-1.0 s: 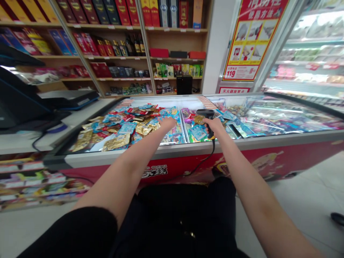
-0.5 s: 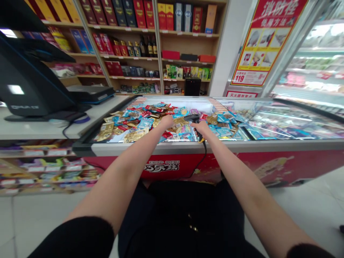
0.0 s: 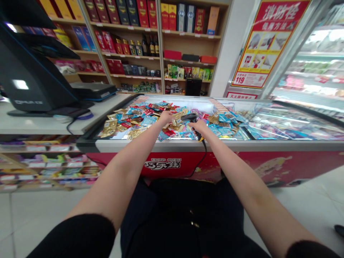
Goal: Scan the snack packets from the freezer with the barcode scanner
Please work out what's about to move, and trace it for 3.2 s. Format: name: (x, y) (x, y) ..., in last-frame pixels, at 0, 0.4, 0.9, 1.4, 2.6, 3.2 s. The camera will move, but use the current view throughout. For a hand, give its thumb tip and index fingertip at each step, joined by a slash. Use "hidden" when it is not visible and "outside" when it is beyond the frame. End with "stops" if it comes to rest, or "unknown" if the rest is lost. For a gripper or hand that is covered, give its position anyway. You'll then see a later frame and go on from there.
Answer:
black and yellow barcode scanner: (192, 120) (192, 119) (193, 119) (194, 118) (232, 115) (240, 118)
gold snack packet: (181, 116) (180, 113) (180, 113) (180, 113) (219, 107) hidden
right hand: (188, 125)/(191, 126) (189, 125)/(191, 126) (190, 126)/(192, 126) (190, 126)/(193, 125) (226, 118)/(229, 119) (233, 121)/(237, 122)

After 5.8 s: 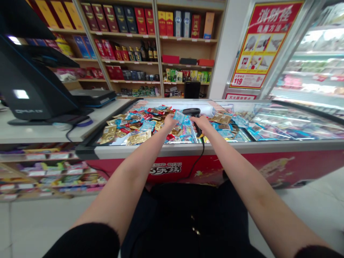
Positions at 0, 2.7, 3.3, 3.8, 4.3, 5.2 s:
black and yellow barcode scanner: (194, 115) (205, 120) (188, 121) (192, 118) (195, 117) (199, 117)
blue snack packet: (182, 118) (224, 119) stops
gold snack packet: hidden hidden (178, 129) (180, 124) (178, 121) (183, 120)
right hand: (189, 120)/(192, 121) (199, 123)/(203, 125) (184, 126)/(186, 127) (187, 123)/(190, 124) (190, 122)/(194, 123) (194, 122)/(198, 123)

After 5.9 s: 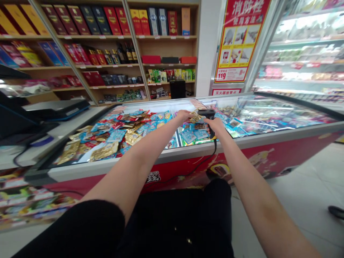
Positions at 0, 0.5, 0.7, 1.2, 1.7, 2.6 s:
black and yellow barcode scanner: (209, 116) (212, 120) (199, 122) (172, 123) (173, 122) (174, 127)
bunch of mixed snack packets: (133, 118) (133, 118) (133, 118) (141, 123) (146, 127) (151, 140)
left hand: (198, 117)/(193, 114) (190, 119)/(190, 117) (174, 118)/(174, 115) (147, 110)/(139, 111) (157, 121)/(155, 118) (155, 127)/(157, 122)
right hand: (202, 121)/(206, 122) (206, 124)/(210, 125) (194, 125)/(198, 126) (165, 125)/(172, 129) (166, 126)/(172, 128) (167, 132)/(172, 131)

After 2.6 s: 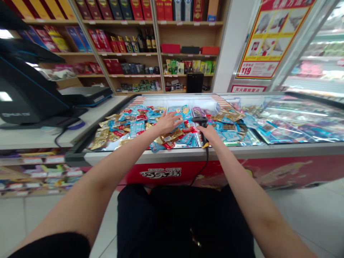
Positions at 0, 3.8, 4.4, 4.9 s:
black and yellow barcode scanner: (202, 123) (237, 119) (194, 122) (187, 123)
gold snack packet: hidden hidden (174, 134) (178, 129)
left hand: (181, 121)/(182, 116) (208, 119)/(209, 118) (174, 129)/(174, 127) (172, 140)/(172, 128)
right hand: (194, 128)/(199, 128) (229, 120)/(233, 124) (189, 126)/(192, 128) (181, 128)/(184, 130)

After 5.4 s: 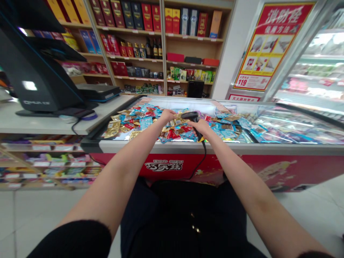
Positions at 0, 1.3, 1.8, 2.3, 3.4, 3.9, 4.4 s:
black and yellow barcode scanner: (193, 118) (209, 119) (241, 117) (237, 119) (193, 118) (188, 119) (189, 119)
gold snack packet: (180, 118) (196, 115) (223, 113) (217, 119) hidden hidden hidden
left hand: (176, 119)/(177, 116) (195, 116)/(194, 113) (224, 114)/(221, 111) (209, 117)/(211, 115) (172, 121)/(172, 117) (174, 112)/(169, 111) (175, 111)/(169, 111)
right hand: (187, 124)/(191, 126) (203, 125)/(208, 126) (233, 120)/(238, 122) (229, 122)/(234, 123) (188, 124)/(191, 125) (183, 126)/(187, 128) (184, 126)/(188, 128)

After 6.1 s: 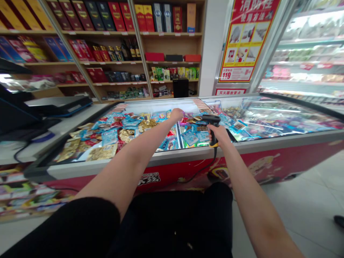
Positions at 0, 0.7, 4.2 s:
black and yellow barcode scanner: (213, 123) (168, 127) (185, 125)
gold snack packet: (148, 125) (155, 127) hidden
left hand: (183, 117)/(184, 113) (151, 133)/(149, 128) (167, 134)/(164, 128)
right hand: (205, 126)/(210, 128) (163, 134)/(167, 135) (181, 131)/(184, 132)

